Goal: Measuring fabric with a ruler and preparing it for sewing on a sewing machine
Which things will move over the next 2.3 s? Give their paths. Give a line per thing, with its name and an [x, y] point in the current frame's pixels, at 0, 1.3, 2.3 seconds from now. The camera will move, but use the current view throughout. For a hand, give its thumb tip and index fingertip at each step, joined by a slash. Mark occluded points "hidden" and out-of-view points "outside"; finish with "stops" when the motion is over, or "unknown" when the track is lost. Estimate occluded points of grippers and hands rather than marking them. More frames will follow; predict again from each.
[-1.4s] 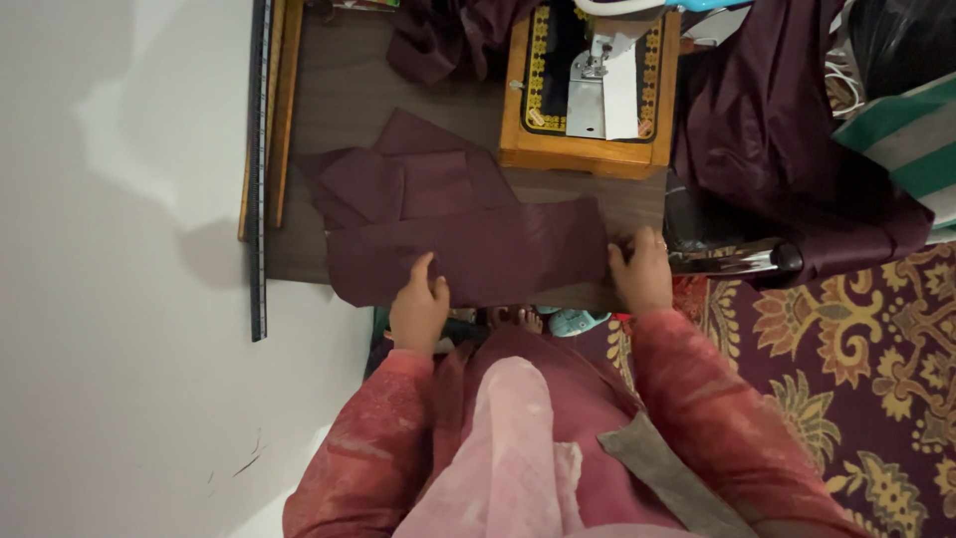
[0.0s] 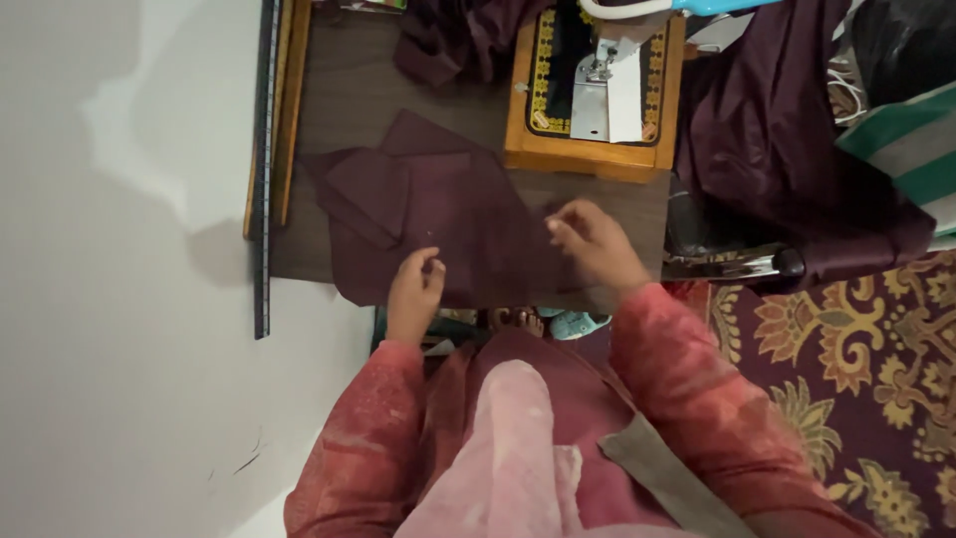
maroon fabric strip: [490, 254] [470, 246] [600, 196]
left hand: [439, 264]/[433, 250] [443, 266]/[431, 251] [468, 231]/[489, 230]
right hand: [558, 226]/[561, 222] [497, 235]/[519, 217] [613, 203]/[603, 198]

